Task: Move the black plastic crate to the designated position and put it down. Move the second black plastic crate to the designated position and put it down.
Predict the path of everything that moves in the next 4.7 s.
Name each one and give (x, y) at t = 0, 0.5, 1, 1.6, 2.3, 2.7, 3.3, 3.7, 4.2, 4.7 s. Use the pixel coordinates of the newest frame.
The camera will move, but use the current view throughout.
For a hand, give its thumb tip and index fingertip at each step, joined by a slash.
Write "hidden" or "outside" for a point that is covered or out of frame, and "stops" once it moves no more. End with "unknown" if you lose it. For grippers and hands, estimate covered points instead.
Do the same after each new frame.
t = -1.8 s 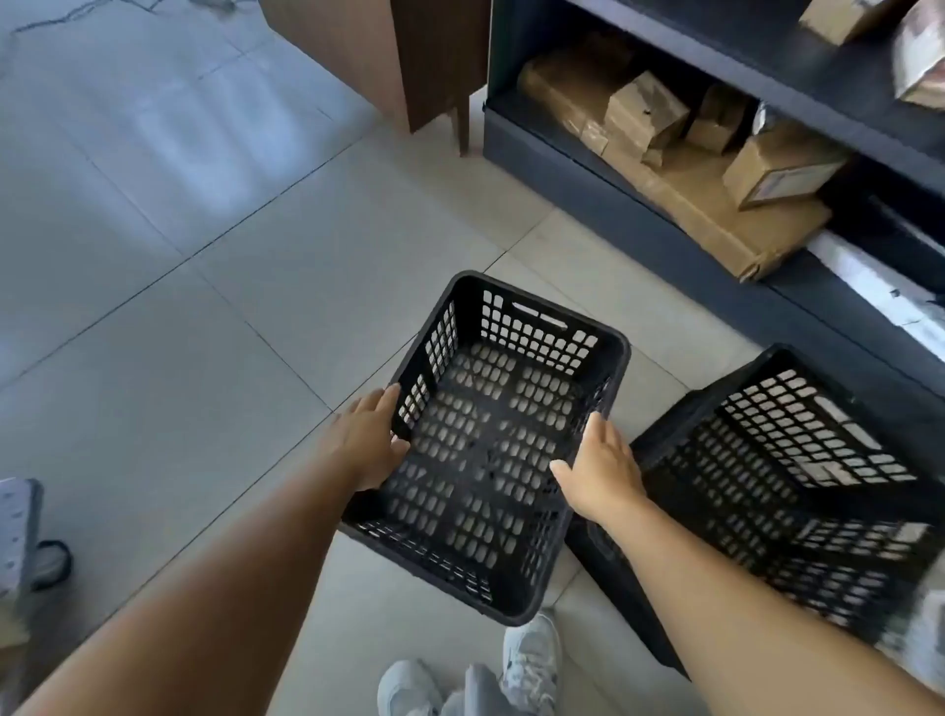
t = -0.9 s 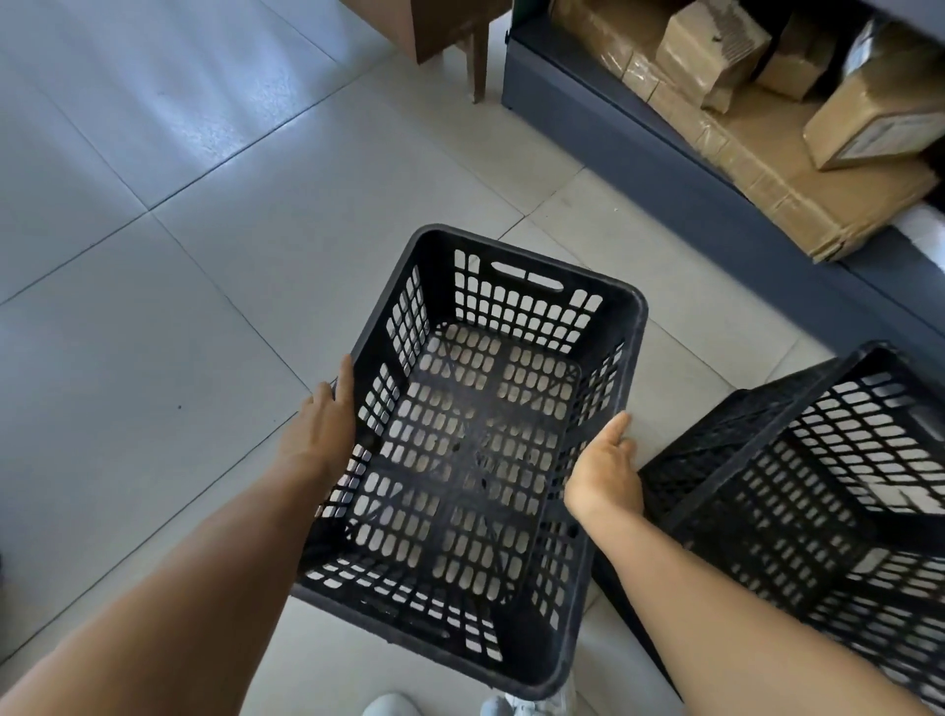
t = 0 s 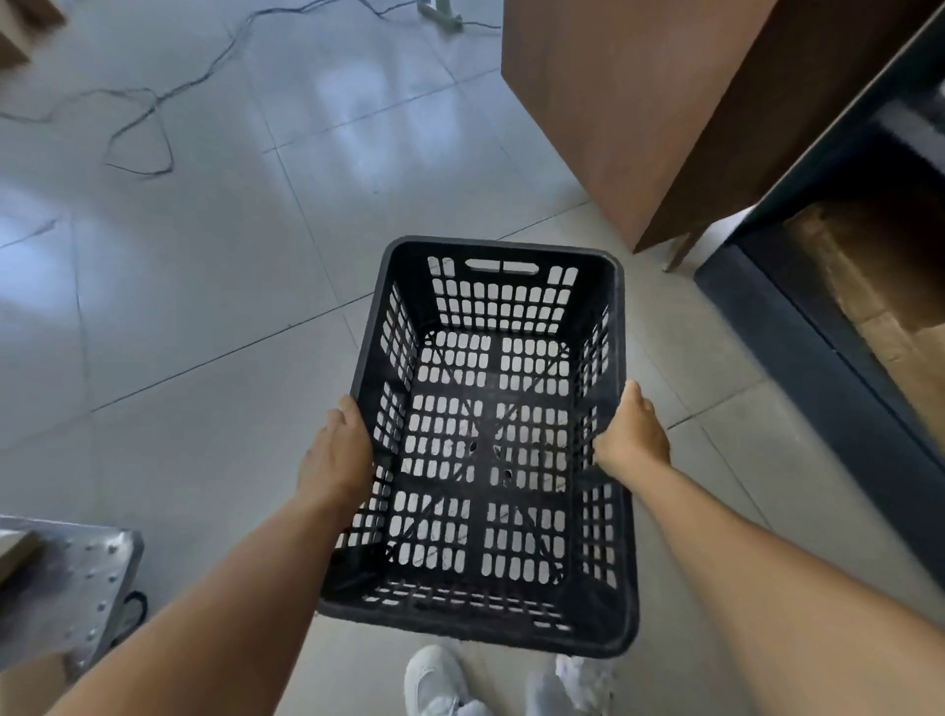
black plastic crate: (489, 440) (467, 358) (469, 353) (460, 324) (459, 309) (451, 311) stops
left hand: (340, 457)/(343, 402) (362, 376)/(359, 340) (423, 395)/(389, 360) (449, 413)/(385, 378) (448, 371)/(387, 339) (498, 412)/(428, 341) outside/(866, 680) outside outside outside
right hand: (616, 440)/(635, 383) (565, 312)/(561, 266) (532, 342)/(563, 285) (543, 376)/(581, 313) (528, 341)/(580, 293) (595, 389)/(680, 339) outside outside outside outside

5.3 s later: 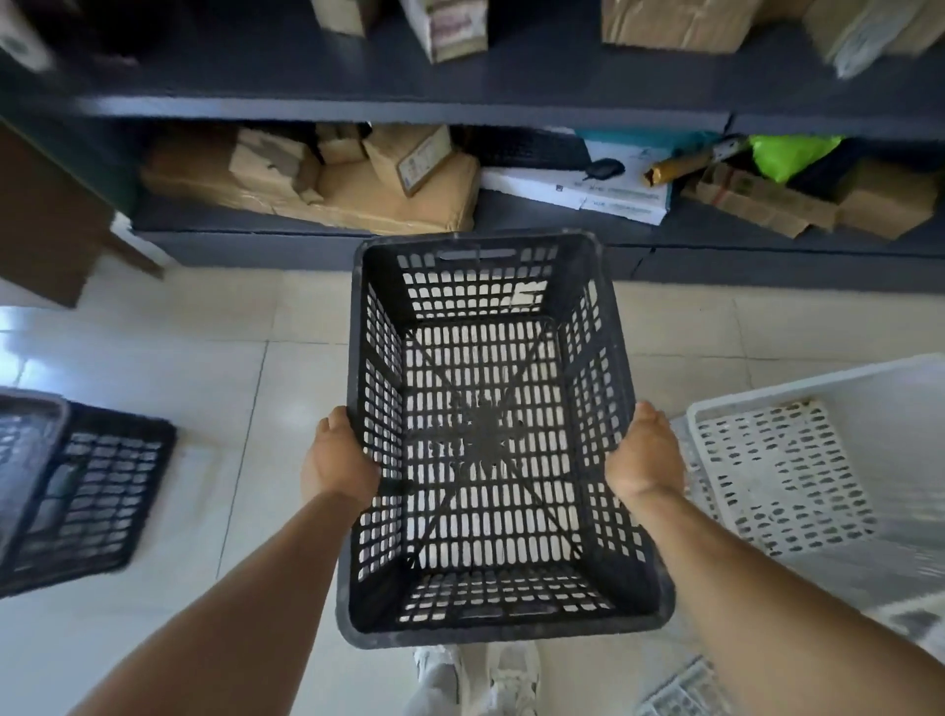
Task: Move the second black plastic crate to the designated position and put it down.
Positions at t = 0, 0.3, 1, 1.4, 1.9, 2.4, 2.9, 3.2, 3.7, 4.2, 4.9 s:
black plastic crate: (492, 440) (402, 437) (43, 591) outside outside outside outside outside outside outside outside
left hand: (348, 462)/(351, 417) (187, 531)/(192, 469) outside outside outside outside outside outside outside outside outside
right hand: (631, 449)/(634, 410) (547, 412)/(544, 358) (20, 471)/outside outside outside outside outside outside outside outside outside

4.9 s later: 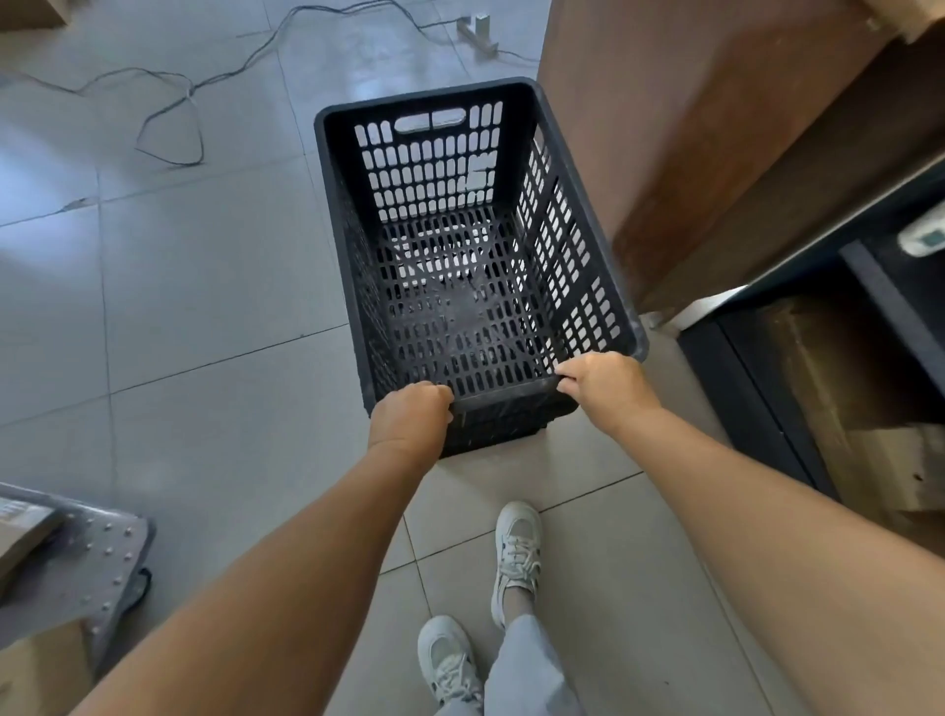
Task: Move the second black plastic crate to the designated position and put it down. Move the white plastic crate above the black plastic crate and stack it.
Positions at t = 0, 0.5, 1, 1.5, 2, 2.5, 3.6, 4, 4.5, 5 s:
left hand: (442, 401)/(448, 397) (499, 436)/(470, 351) (691, 577)/(686, 433) outside unknown
right hand: (560, 374)/(561, 376) (564, 419)/(593, 341) (789, 602)/(904, 512) outside unknown

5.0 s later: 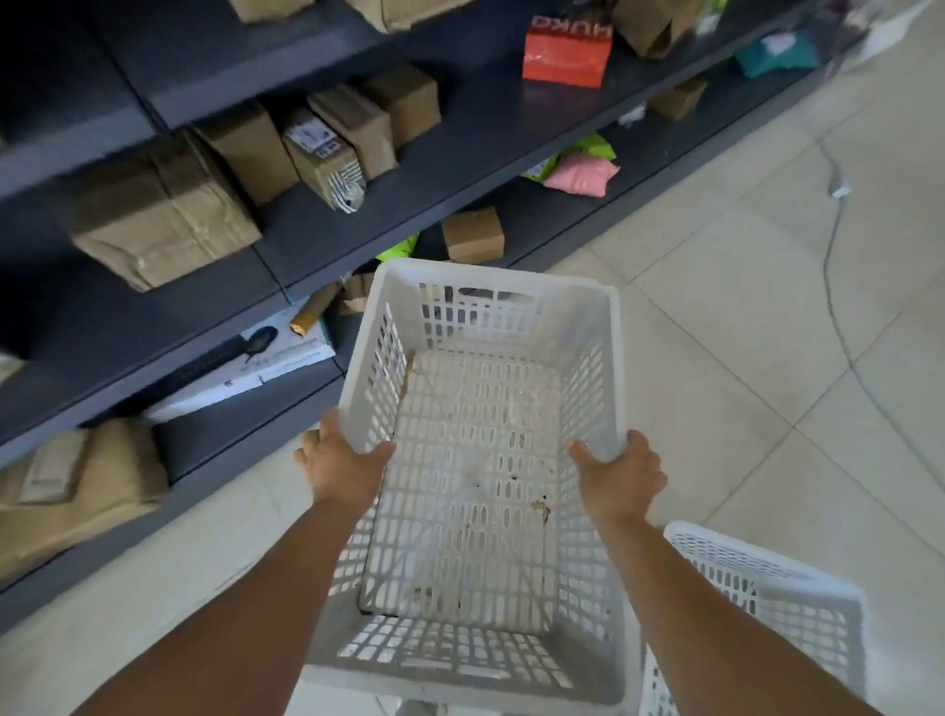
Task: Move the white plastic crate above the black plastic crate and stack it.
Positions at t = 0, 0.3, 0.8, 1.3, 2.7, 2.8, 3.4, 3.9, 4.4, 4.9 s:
white plastic crate: (475, 480) (410, 526) outside outside hidden hidden hidden hidden hidden hidden
left hand: (386, 440)/(335, 408) (270, 531)/(195, 510) outside unknown
right hand: (570, 437)/(625, 437) (508, 445)/(562, 413) (250, 593)/(298, 511) outside unknown

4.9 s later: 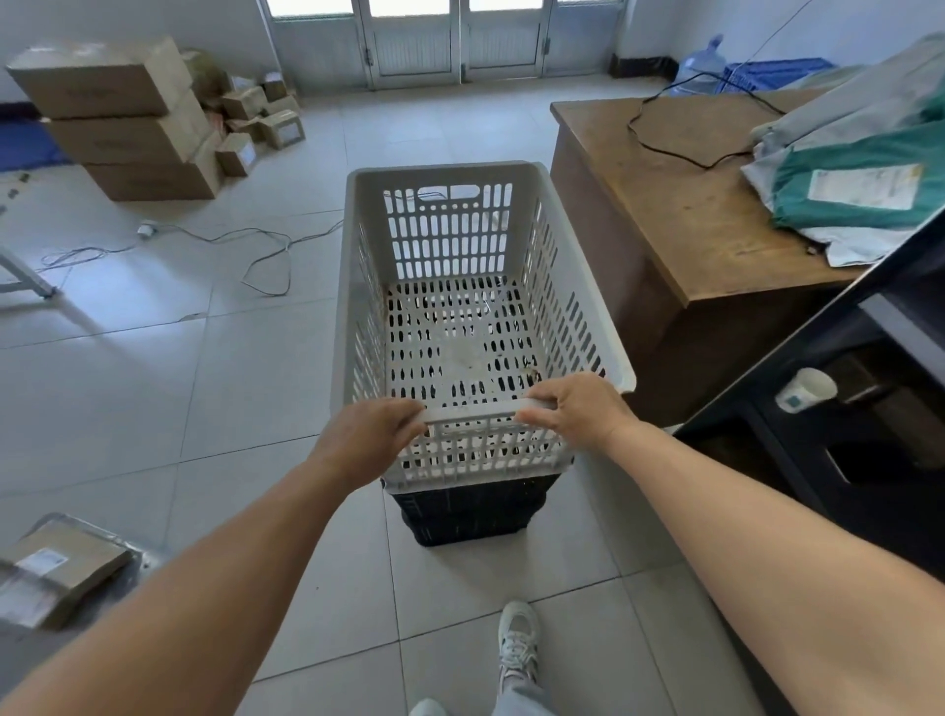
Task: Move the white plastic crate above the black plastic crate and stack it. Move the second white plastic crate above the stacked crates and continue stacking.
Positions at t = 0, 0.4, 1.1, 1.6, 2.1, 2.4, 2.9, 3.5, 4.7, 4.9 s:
white plastic crate: (472, 322) (475, 320) (472, 315) (471, 303) (466, 312) (470, 316) (467, 317) (475, 313) hidden hidden
left hand: (426, 414)/(417, 418) (435, 405)/(437, 403) (360, 381)/(349, 373) (358, 371)/(354, 362) (374, 386)/(330, 350) (452, 406)/(442, 423) (435, 401)/(427, 414) (465, 435)/(441, 372) unknown
right hand: (511, 413)/(531, 418) (516, 404)/(530, 406) (613, 351)/(605, 342) (608, 340)/(603, 329) (594, 351)/(615, 335) (532, 388)/(551, 413) (534, 398)/(559, 416) (534, 429)/(540, 366) unknown

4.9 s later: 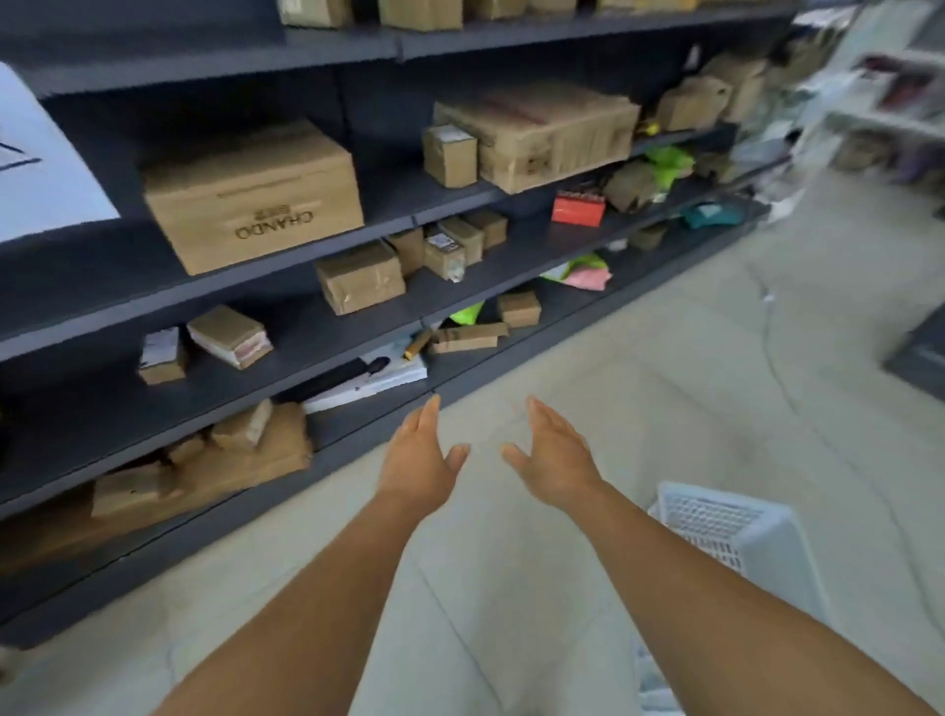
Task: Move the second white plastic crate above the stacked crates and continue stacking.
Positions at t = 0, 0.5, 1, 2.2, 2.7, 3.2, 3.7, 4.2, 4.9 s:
white plastic crate: (731, 583) (731, 583) (731, 583) (747, 613) (745, 613) (734, 551) (646, 559) (400, 686) outside
left hand: (465, 437)/(430, 389) (707, 451)/(684, 405) (777, 495)/(755, 455) (698, 608)/(662, 568) (685, 590)/(651, 561) (670, 548)/(624, 526) (586, 605)/(516, 608) outside unknown
right hand: (503, 439)/(533, 393) (746, 464)/(792, 450) (861, 527)/(912, 530) (815, 645)/(835, 631) (812, 614)/(835, 608) (807, 527)/(825, 509) (717, 478)/(720, 454) (480, 514)/(488, 480) outside

